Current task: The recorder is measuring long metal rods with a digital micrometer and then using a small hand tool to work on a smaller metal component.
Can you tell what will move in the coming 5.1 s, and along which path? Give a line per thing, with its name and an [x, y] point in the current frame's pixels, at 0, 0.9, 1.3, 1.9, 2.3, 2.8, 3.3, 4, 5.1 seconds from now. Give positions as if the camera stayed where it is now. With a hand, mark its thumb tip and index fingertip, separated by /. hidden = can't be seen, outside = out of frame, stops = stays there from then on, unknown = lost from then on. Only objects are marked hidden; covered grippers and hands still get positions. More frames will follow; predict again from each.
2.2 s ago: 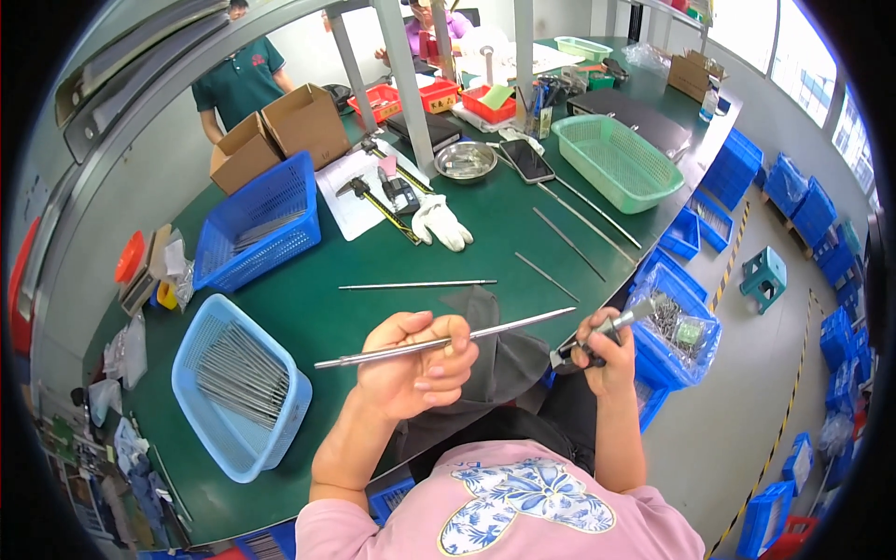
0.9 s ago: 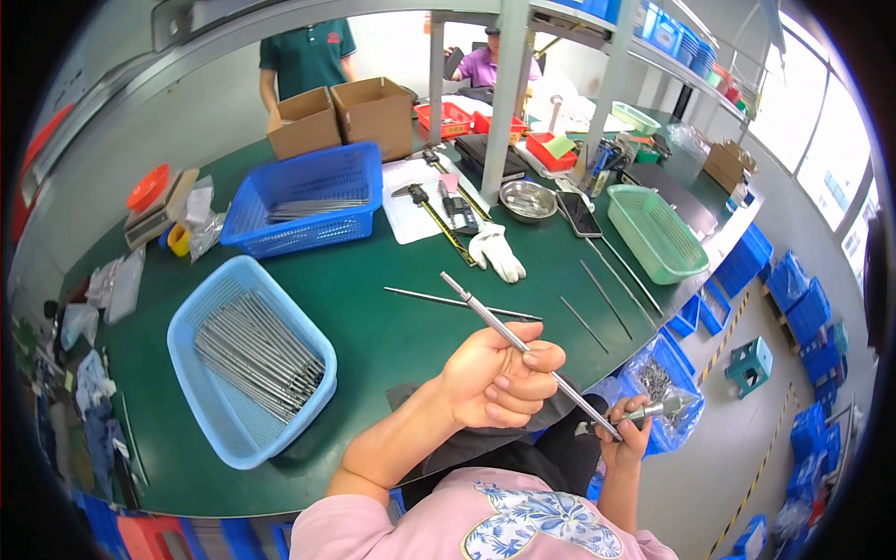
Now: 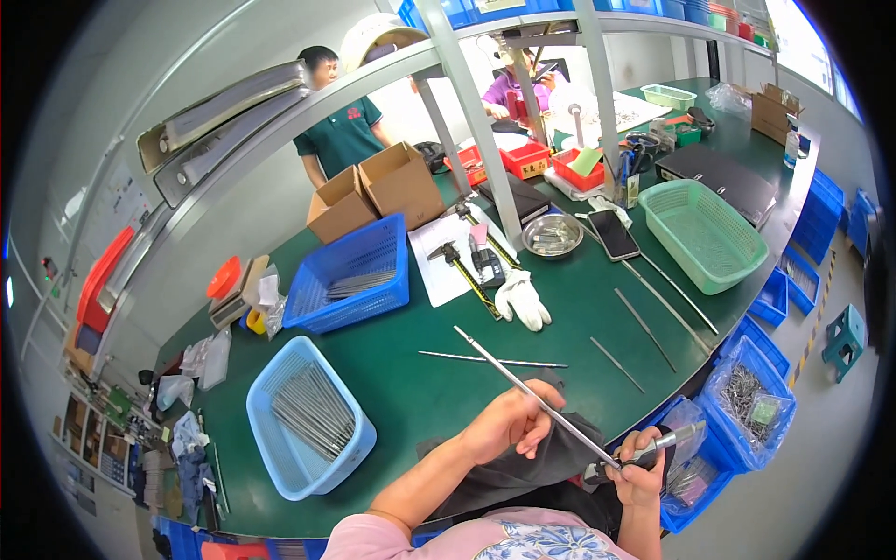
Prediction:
digital micrometer: [638, 455] [633, 449] [640, 395] [640, 422] [632, 420] [626, 424] stops
long steel rod: [536, 398] [511, 377] [470, 356] [524, 394] [521, 387] [522, 385] [527, 386] [524, 389] [523, 394]
left hand: [522, 381]/[564, 404] [579, 434]/[582, 436] [505, 380]/[518, 373] [535, 394]/[539, 402] [538, 393]/[540, 400] [544, 400]/[543, 402] [547, 401]/[545, 403] [538, 396]/[537, 401] [534, 401]/[531, 408]
right hand: [624, 472]/[642, 442] [627, 472]/[643, 432] [692, 349]/[622, 383] [701, 377]/[628, 393] [685, 372]/[612, 398] [690, 375]/[601, 402] [693, 380]/[603, 405] [679, 373]/[597, 403] [677, 377]/[597, 399]

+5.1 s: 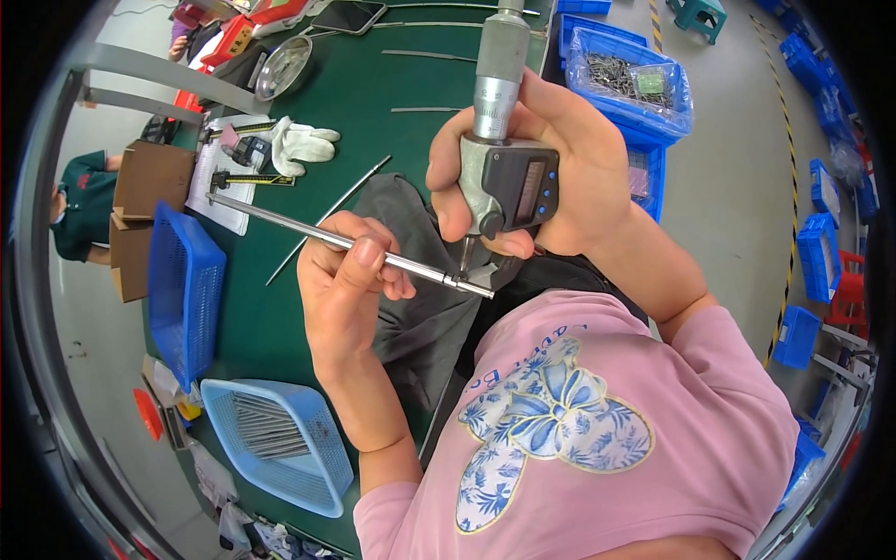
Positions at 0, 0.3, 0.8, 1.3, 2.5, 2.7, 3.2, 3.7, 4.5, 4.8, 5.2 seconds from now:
digital micrometer: [504, 176] [502, 184] [506, 173] [595, 147] [640, 182] [648, 186] [619, 174] [573, 199] [499, 217] [495, 218] [489, 225]
long steel rod: [350, 245] [349, 247] [356, 231] [166, 264] hidden hidden hidden hidden hidden hidden hidden
long steel rod: [326, 217] [326, 217] [326, 217] [326, 217] [324, 216] [247, 233] [235, 280] [238, 241] [331, 223] stops
left hand: [367, 242]/[379, 248] [364, 241]/[376, 252] [373, 226]/[385, 240] [159, 242]/[165, 247] [337, 200]/[330, 192] [236, 200]/[230, 201] [251, 274]/[256, 280] [186, 248]/[209, 257] [274, 220]/[283, 206] [276, 220]/[289, 201] [278, 216]/[295, 194]
right hand: [527, 60]/[432, 168] [529, 64]/[429, 180] [535, 50]/[435, 179] [614, 94]/[565, 109] [675, 155]/[620, 149] [679, 161]/[627, 154] [657, 146]/[595, 142] [627, 126]/[536, 172] [575, 73]/[432, 205] [559, 81]/[438, 196] [544, 91]/[433, 206]

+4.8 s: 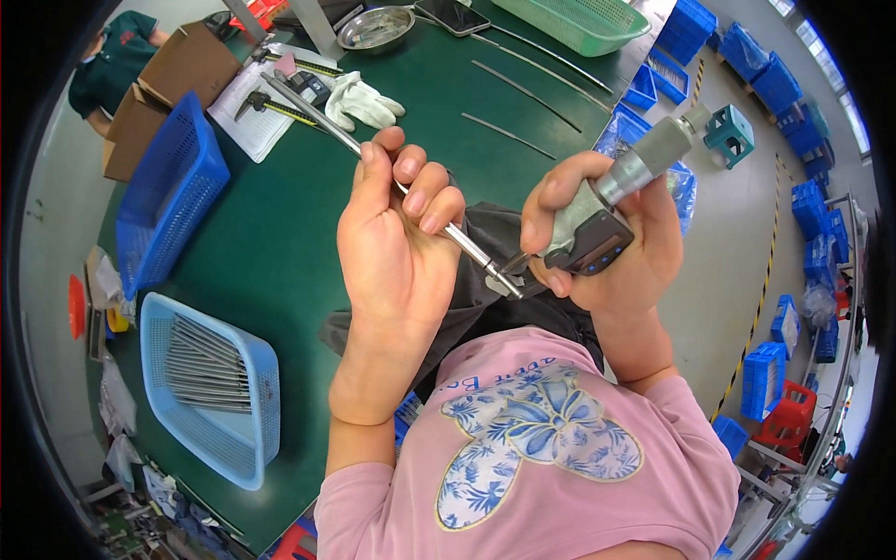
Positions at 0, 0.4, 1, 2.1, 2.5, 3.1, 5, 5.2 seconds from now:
digital micrometer: [588, 227] [579, 231] [574, 224] [571, 221] [571, 222] [562, 222] [569, 186] [549, 208]
long steel rod: [395, 181] [394, 176] [392, 179] [383, 199] [383, 201] [378, 202] [333, 158] [351, 191]
left hand: [363, 146]/[391, 134] [366, 144]/[398, 132] [368, 146]/[397, 133] [360, 149]/[381, 142] [358, 150]/[382, 141] [355, 151]/[375, 145] [391, 191]/[438, 128] [424, 179]/[442, 181]
right hand: [664, 156]/[559, 192] [651, 158]/[548, 198] [657, 155]/[534, 198] [636, 148]/[521, 193] [639, 152]/[522, 193] [635, 139]/[502, 188] [578, 147]/[564, 132] [558, 171]/[533, 156]

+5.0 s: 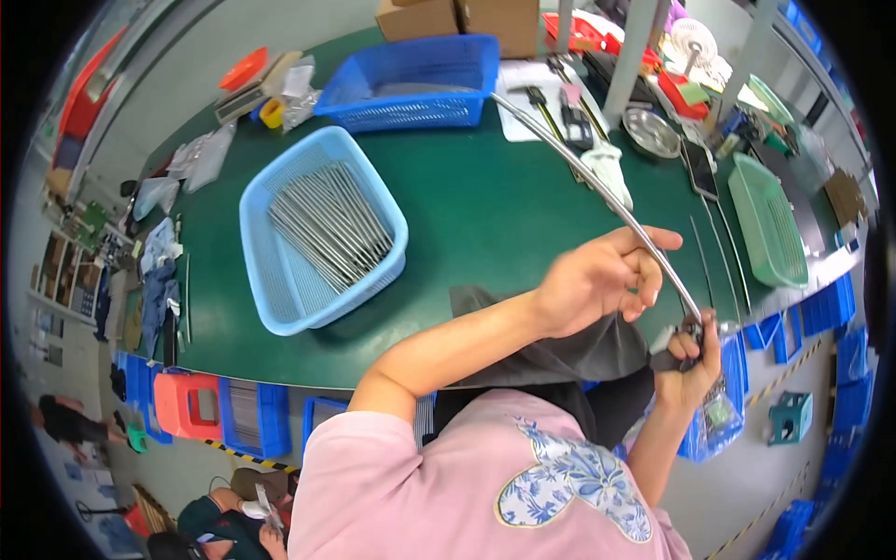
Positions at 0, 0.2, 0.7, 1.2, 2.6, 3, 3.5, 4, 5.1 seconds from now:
digital micrometer: [689, 346] [679, 346] [708, 349] [702, 351] [696, 351] [694, 352] [695, 358] [697, 359] [719, 401]
long steel rod: [613, 204] [594, 229] [608, 278] [609, 281] [612, 285] [613, 289] [612, 292] [619, 293] hidden
left hand: [642, 257]/[677, 248] [641, 266]/[644, 276] [621, 303]/[628, 307] [619, 308]/[625, 312] [615, 304]/[618, 308] [615, 306]/[616, 309] [614, 308]/[615, 311] [620, 314]/[621, 317] [369, 118]/[364, 120]
right hand: [713, 326]/[713, 310] [701, 328]/[693, 308] [754, 323]/[703, 315] [747, 321]/[693, 314] [742, 322]/[684, 317] [744, 321]/[680, 320] [739, 325]/[686, 331] [744, 332]/[684, 332] [753, 386]/[733, 366]

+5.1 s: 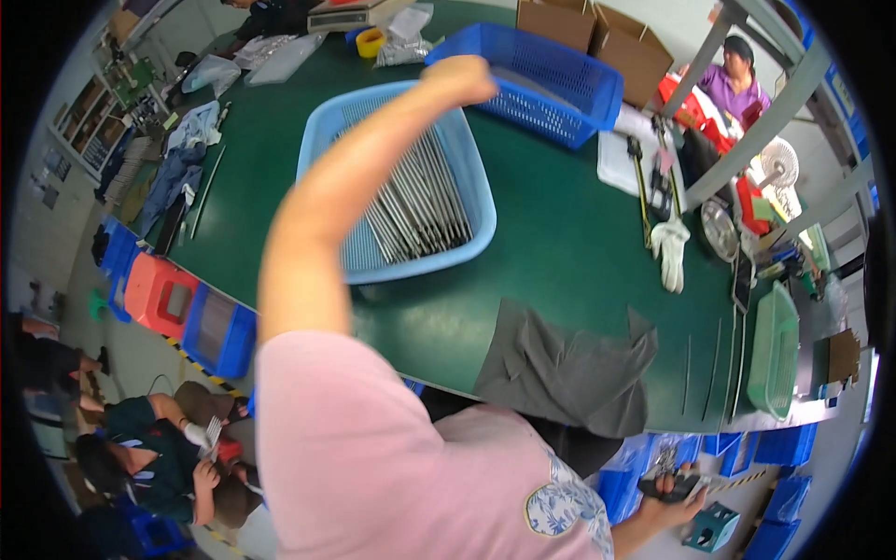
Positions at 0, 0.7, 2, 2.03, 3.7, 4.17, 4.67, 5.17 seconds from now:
digital micrometer: [675, 489] [662, 471] [700, 466] [700, 467] [698, 459] stops
left hand: [482, 92]/[474, 92] [436, 171]/[432, 174] [678, 373]/[674, 376] [678, 374]/[674, 377] [674, 367]/[669, 372] stops
right hand: [707, 487]/[698, 463] [690, 473]/[683, 450] [739, 459]/[710, 434] [740, 460]/[711, 434] [736, 457]/[706, 426] [736, 451]/[698, 432] stops

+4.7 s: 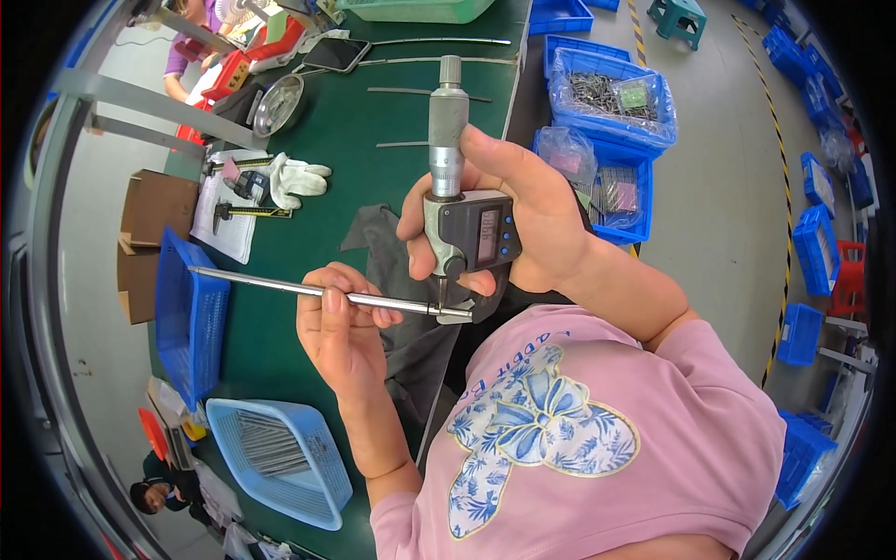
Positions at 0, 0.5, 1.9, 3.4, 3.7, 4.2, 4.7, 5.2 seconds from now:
digital micrometer: [465, 224] [466, 226] [472, 232] [500, 173] [500, 179] [512, 189] [478, 212] [477, 226]
long steel rod: [330, 294] [331, 296] [333, 296] [379, 347] [334, 262] [348, 291] [338, 306] [340, 307]
left hand: [329, 289]/[345, 285] [329, 288]/[345, 285] [333, 291]/[348, 283] [334, 373]/[365, 404] [305, 294]/[334, 248] [341, 288]/[369, 282] [350, 308]/[376, 303] [357, 308]/[383, 306]
right hand: [468, 125]/[420, 226] [471, 123]/[413, 230] [484, 121]/[417, 231] [489, 178]/[477, 159] [483, 176]/[478, 158] [534, 95]/[459, 174] [477, 107]/[417, 211] [484, 99]/[421, 234]

